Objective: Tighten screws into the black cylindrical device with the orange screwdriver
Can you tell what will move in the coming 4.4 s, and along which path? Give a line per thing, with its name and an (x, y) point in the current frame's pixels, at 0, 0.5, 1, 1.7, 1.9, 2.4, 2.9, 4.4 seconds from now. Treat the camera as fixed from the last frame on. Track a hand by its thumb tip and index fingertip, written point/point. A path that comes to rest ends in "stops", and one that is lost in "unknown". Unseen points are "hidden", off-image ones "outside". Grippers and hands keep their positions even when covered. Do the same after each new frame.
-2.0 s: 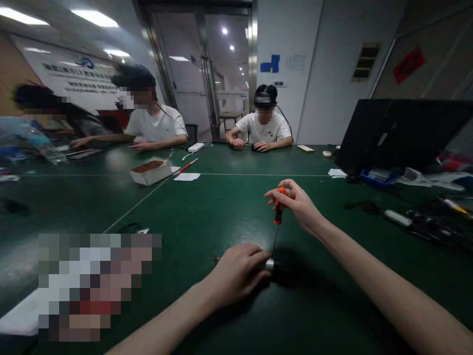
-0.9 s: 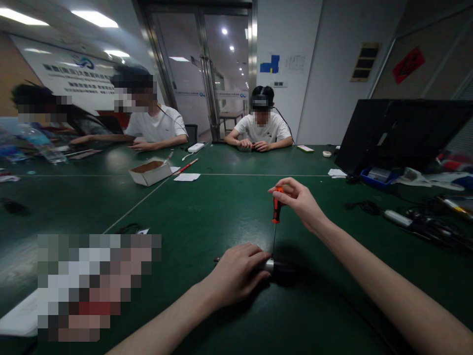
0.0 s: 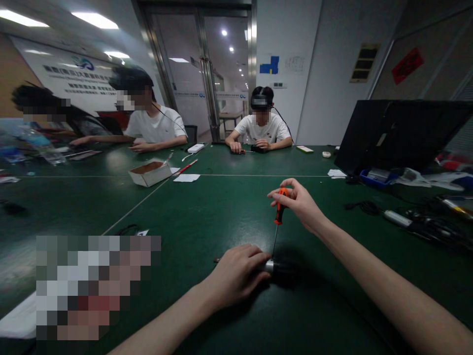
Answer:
right hand: (271, 194)/(281, 188) (271, 196)/(273, 189) (271, 195)/(270, 188) (271, 195)/(269, 190) (271, 196)/(271, 191) (271, 196)/(270, 189) (272, 194)/(279, 188) (272, 195)/(267, 188)

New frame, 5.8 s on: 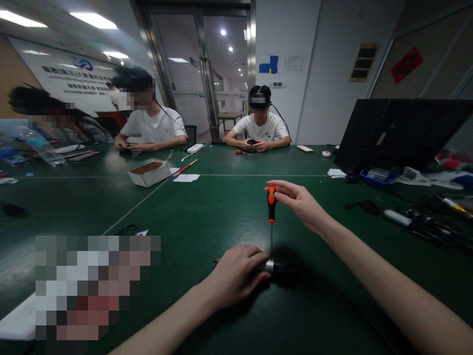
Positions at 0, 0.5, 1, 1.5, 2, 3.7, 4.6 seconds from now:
orange and black screwdriver: (272, 214) (275, 214) (277, 213) (278, 208) (297, 200) hidden hidden
black and silver cylindrical corded device: (270, 267) (270, 267) (270, 267) (269, 266) (269, 267) (393, 225) (428, 245)
left hand: (267, 274)/(271, 263) (268, 274)/(272, 263) (267, 275)/(272, 262) (266, 275)/(271, 262) (264, 279)/(272, 264) (260, 264)/(266, 258) (255, 262)/(259, 256)
right hand: (272, 194)/(268, 186) (271, 197)/(273, 188) (272, 198)/(276, 187) (277, 194)/(284, 188) (293, 184)/(289, 178) (377, 237)/(376, 247) (267, 252)/(264, 253)

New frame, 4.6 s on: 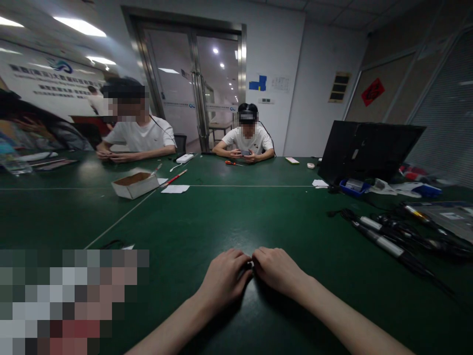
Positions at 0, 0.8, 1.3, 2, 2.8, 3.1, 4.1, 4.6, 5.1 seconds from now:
right hand: (259, 261)/(255, 263) (257, 257)/(255, 258) (253, 259)/(253, 259) (400, 243)/(395, 244) (406, 243)/(402, 248) (408, 241)/(403, 247) (408, 246)/(400, 248) unknown

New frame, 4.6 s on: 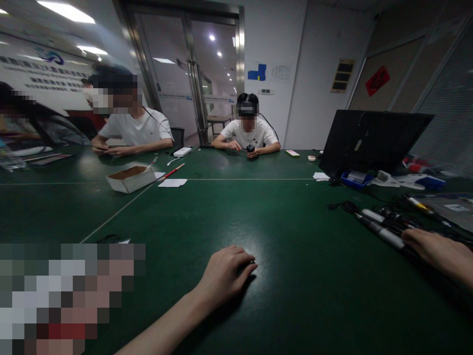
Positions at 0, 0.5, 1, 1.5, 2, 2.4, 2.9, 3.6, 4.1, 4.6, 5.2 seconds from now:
orange and black screwdriver: hidden hidden hidden hidden hidden hidden hidden (255, 226) (253, 242) (261, 232) (256, 239)
black and silver cylindrical corded device: (392, 238) (392, 238) (392, 237) (373, 238) (352, 238) (278, 266) (259, 276) stops
left hand: (253, 265)/(256, 264) (253, 265)/(255, 264) (253, 265)/(256, 264) (253, 265)/(255, 264) (253, 264)/(256, 264) (258, 271)/(266, 262) (250, 293)/(258, 274) (253, 301)/(261, 270) (255, 290)/(265, 275) (257, 288)/(267, 275) (255, 289)/(265, 281)

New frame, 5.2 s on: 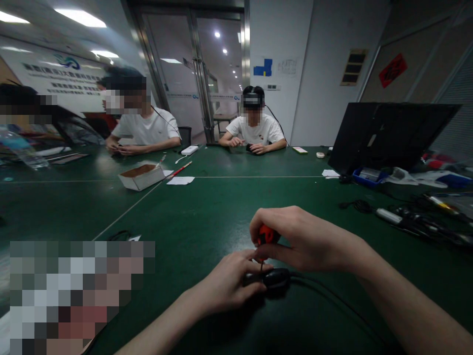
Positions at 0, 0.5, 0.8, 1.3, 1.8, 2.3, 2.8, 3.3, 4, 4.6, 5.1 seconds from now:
left hand: (264, 289)/(275, 282) (266, 290)/(276, 283) (266, 289)/(276, 280) (264, 288)/(270, 285) (265, 288)/(271, 286) (260, 300)/(269, 285) (259, 290)/(264, 278) (258, 287)/(264, 276) (257, 288)/(267, 273) stops
right hand: (257, 253)/(255, 245) (258, 254)/(255, 247) (258, 256)/(255, 248) (260, 262)/(254, 257) (257, 260)/(253, 255) (267, 255)/(255, 247) (264, 254)/(256, 242) (264, 253)/(261, 242) (271, 249)/(261, 240) stops

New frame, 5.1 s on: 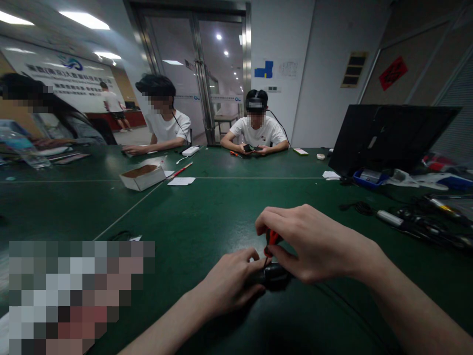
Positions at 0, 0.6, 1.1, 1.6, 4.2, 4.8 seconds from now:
orange and black screwdriver: (271, 242) (271, 242) (270, 242) (270, 241) (282, 292) (269, 235)
left hand: (258, 289)/(267, 275) (258, 290)/(267, 275) (258, 289)/(267, 273) (258, 289)/(267, 274) (256, 287)/(271, 265) (257, 289)/(272, 265)
right hand: (272, 249)/(262, 240) (270, 249)/(262, 240) (269, 245)/(259, 238) (271, 248)/(263, 240) (283, 341)/(277, 291) (265, 234)/(262, 231)

